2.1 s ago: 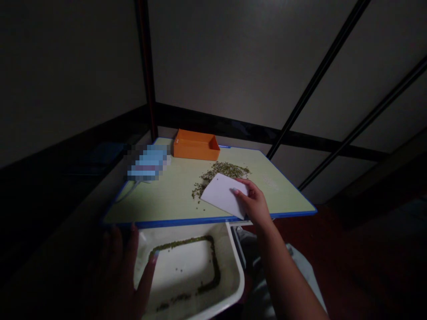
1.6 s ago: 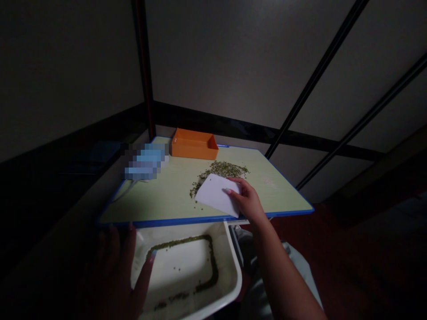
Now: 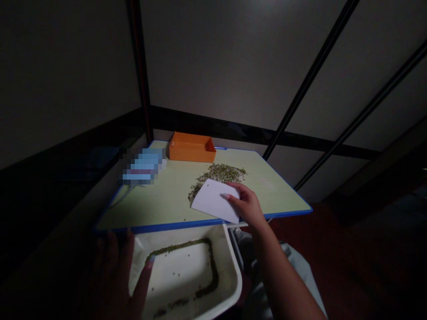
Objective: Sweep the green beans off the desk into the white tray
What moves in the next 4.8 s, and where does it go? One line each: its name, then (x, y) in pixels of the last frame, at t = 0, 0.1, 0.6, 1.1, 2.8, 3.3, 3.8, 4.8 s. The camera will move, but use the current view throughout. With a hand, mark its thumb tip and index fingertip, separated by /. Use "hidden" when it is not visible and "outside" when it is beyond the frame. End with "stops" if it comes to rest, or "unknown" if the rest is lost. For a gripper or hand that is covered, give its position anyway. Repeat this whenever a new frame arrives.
white plastic scraper: (216, 200) (216, 201) (207, 204) (226, 195) (213, 188) (209, 190) (208, 194) (213, 211)
right hand: (224, 196)/(225, 186) (223, 196)/(224, 186) (214, 200)/(214, 188) (232, 191)/(235, 182) (223, 183)/(223, 174) (217, 187)/(216, 177) (216, 190)/(215, 180) (226, 205)/(225, 197)

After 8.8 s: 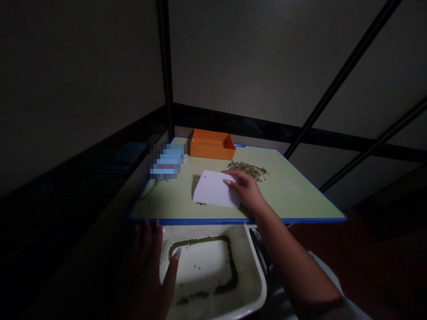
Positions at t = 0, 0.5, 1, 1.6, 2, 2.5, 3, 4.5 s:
white plastic scraper: (217, 189) (216, 198) (217, 201) (227, 182) (229, 183) (226, 186) (226, 186) (236, 187)
right hand: (226, 181)/(223, 175) (224, 186)/(219, 180) (224, 189)/(221, 181) (241, 177)/(241, 172) (242, 177)/(241, 173) (238, 178)/(238, 174) (238, 177)/(238, 173) (250, 175)/(246, 171)

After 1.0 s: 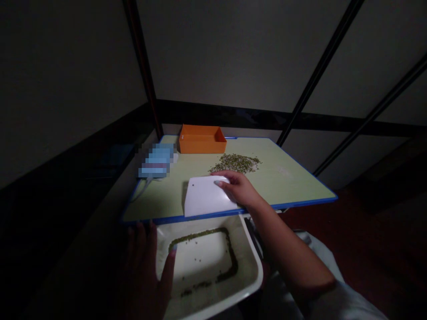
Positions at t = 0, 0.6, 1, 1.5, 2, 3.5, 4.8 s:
white plastic scraper: (209, 196) (219, 176) (220, 177) (218, 180) (218, 180) (226, 179) (233, 201)
right hand: (215, 183)/(212, 176) (231, 169)/(231, 164) (232, 169)/(232, 165) (229, 170)/(229, 167) (228, 170)/(228, 166) (239, 167)/(236, 163) (250, 205)/(244, 206)

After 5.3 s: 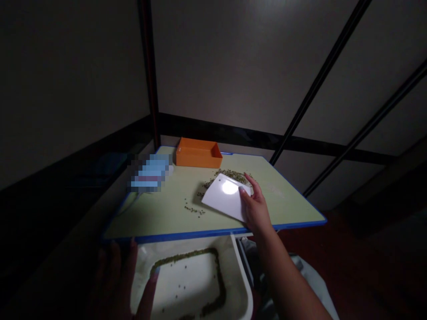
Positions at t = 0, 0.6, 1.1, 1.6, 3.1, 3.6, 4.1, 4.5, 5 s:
white plastic scraper: (226, 197) (222, 205) (221, 205) (216, 212) (228, 200) (229, 200) (231, 206) stops
left hand: (148, 280)/(133, 247) (160, 280)/(149, 245) (159, 280)/(145, 246) (158, 279)/(145, 245) (153, 279)/(141, 246) (158, 279)/(149, 245) stops
right hand: (239, 188)/(242, 177) (237, 195)/(235, 190) (235, 196)/(232, 191) (229, 198)/(225, 192) (240, 192)/(241, 187) (239, 194)/(244, 188) (242, 198)/(246, 193) (240, 199)/(242, 193) (240, 199)/(242, 192)

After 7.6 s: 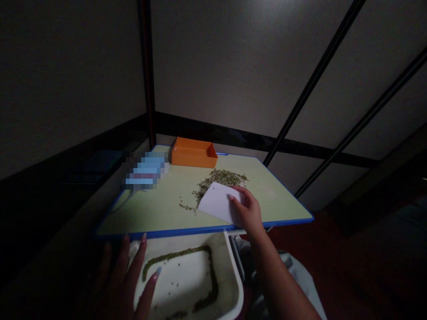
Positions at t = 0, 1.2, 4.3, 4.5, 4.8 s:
white plastic scraper: (221, 203) (220, 203) (228, 217) (227, 221) (225, 227)
left hand: (151, 278)/(145, 242) (150, 276)/(145, 242) (147, 277)/(137, 244) stops
right hand: (230, 196)/(231, 189) (229, 196)/(230, 190) (242, 220)/(234, 208) (233, 229)/(226, 216) (226, 237)/(223, 221)

